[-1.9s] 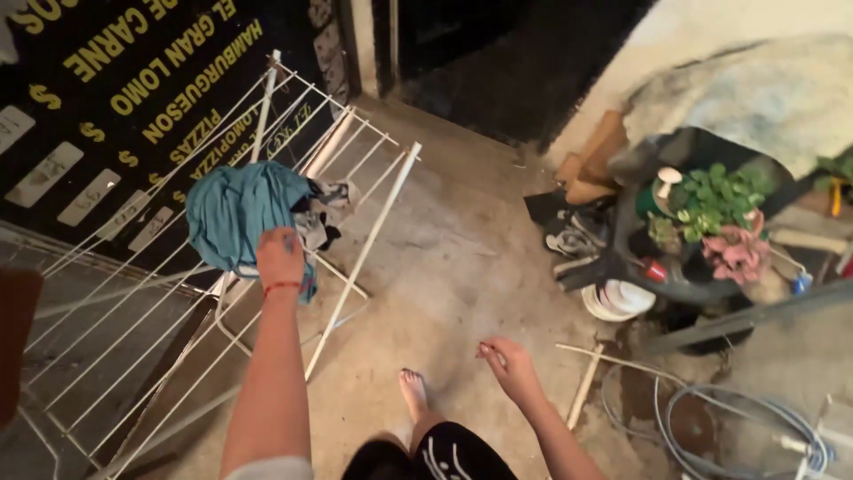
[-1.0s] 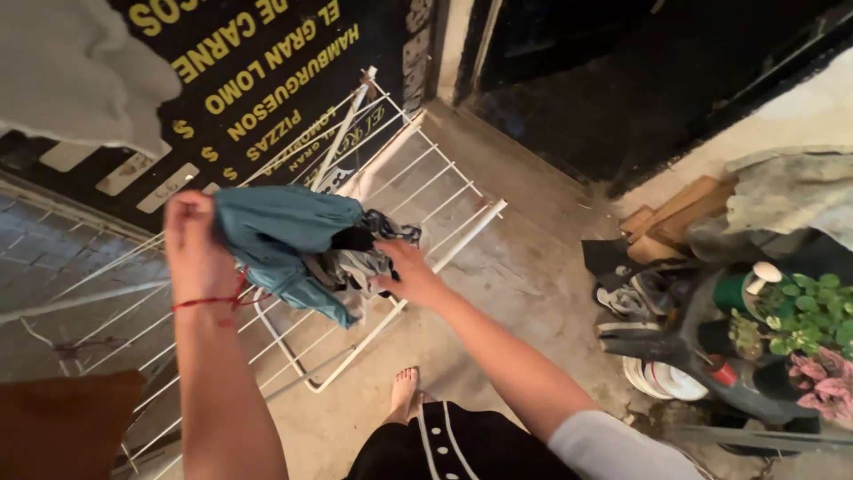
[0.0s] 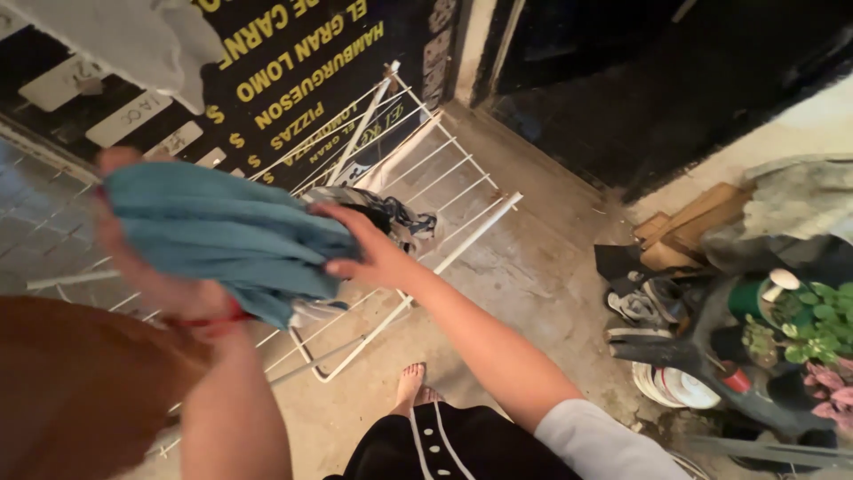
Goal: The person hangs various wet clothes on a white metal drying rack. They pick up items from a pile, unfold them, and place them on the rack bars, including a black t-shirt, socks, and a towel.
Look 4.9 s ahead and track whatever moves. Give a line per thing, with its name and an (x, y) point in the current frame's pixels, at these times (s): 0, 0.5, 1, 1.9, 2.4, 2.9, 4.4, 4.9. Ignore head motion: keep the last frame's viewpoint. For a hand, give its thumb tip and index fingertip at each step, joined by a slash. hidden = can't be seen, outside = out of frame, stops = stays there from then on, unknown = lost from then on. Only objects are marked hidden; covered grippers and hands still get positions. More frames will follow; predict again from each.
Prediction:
teal garment with white lining: (233, 237) (603, 286) outside outside outside outside hidden outside
left hand: (106, 210)/(106, 176) (507, 210)/(504, 199) (551, 327)/(568, 316) outside outside outside unknown
right hand: (334, 264)/(324, 214) (735, 260)/(765, 239) outside outside outside unknown

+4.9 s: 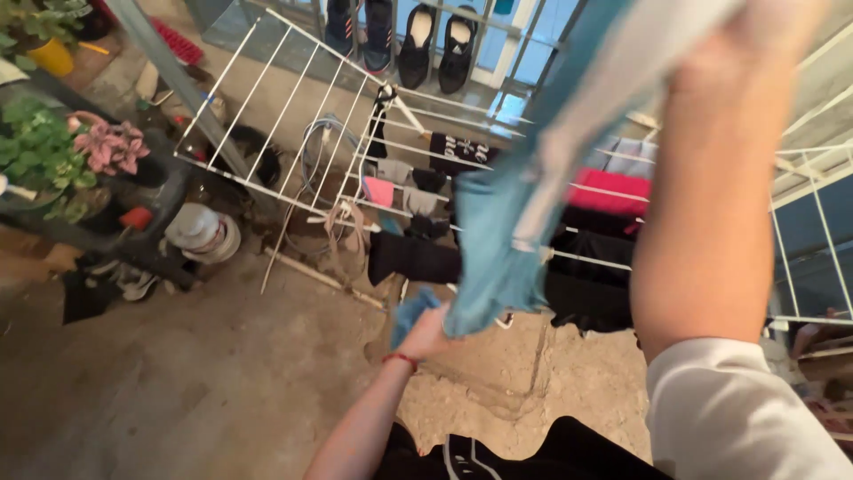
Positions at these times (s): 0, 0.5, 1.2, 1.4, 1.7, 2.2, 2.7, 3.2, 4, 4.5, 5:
teal garment with white lining: (526, 193) (559, 115) (353, 111) (349, 112) (337, 62) (299, 71) (320, 90) (306, 97) (307, 132) (326, 175) (330, 157)
left hand: (469, 343)/(456, 296) (338, 162)/(339, 139) (313, 205)/(300, 218) (325, 175)/(312, 187) (333, 73)/(302, 55) (260, 62)/(248, 66) (284, 81)/(256, 60) (245, 72)/(250, 86) (302, 141)/(303, 149) (294, 177)/(299, 198) (304, 193)/(296, 194)

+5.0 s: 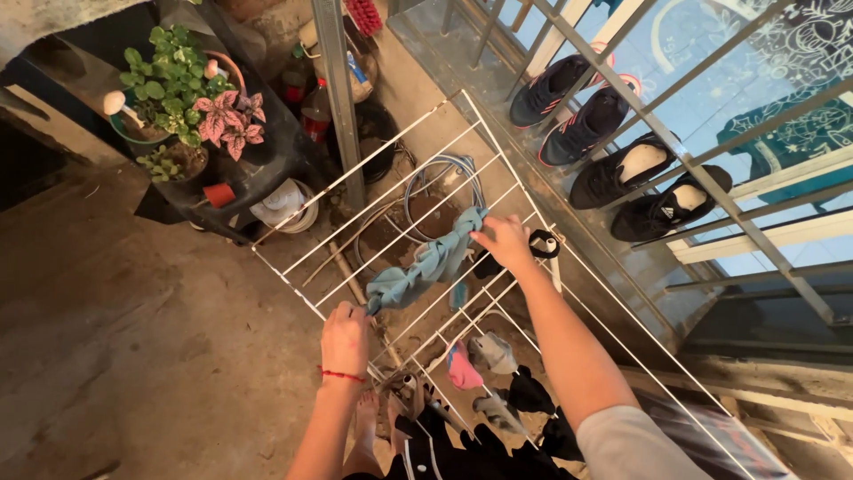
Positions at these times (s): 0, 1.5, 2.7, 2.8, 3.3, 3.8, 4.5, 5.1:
black sock: hidden hidden outside outside outside outside outside (392, 372)
left hand: (370, 322)/(361, 321) (289, 427)/(285, 418) outside outside outside outside outside (401, 326)/(401, 319)
right hand: (474, 232)/(483, 225) (512, 230)/(516, 229) outside outside outside outside outside (404, 378)/(410, 367)

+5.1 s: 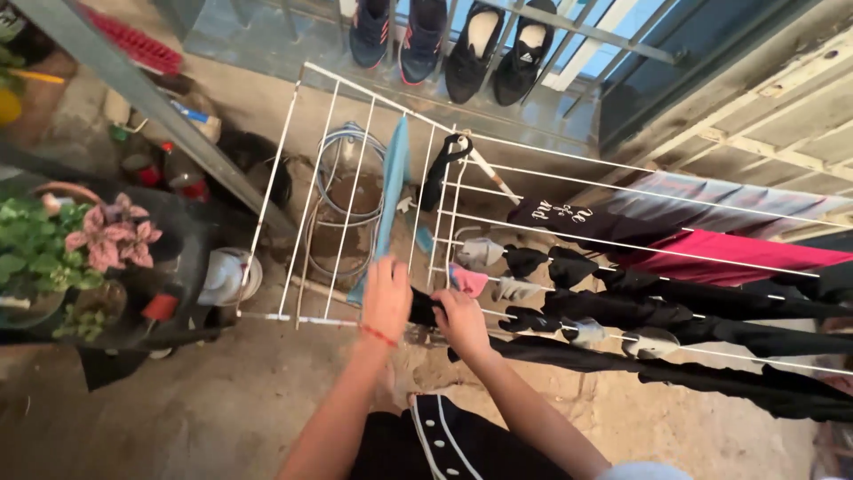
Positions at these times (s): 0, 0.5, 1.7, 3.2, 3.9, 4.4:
left hand: (402, 274)/(399, 269) (412, 314)/(406, 304) outside unknown
right hand: (433, 308)/(432, 297) (419, 295)/(419, 296) outside outside outside outside/(470, 474)

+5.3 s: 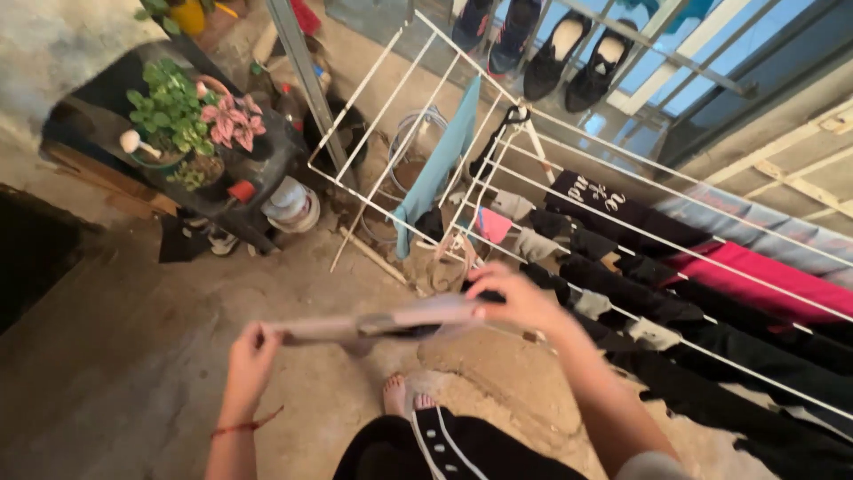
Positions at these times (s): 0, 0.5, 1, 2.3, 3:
pale pink garment with black trim: (386, 324) (443, 234) (407, 61) (418, 162) (397, 147)
left hand: (279, 332)/(271, 347) (313, 303)/(315, 281) (303, 110)/(300, 111) (398, 215)/(398, 216) (391, 224)/(398, 213)
right hand: (475, 312)/(466, 298) (567, 177)/(558, 162) outside (447, 118)/(445, 121) (423, 119)/(428, 125)

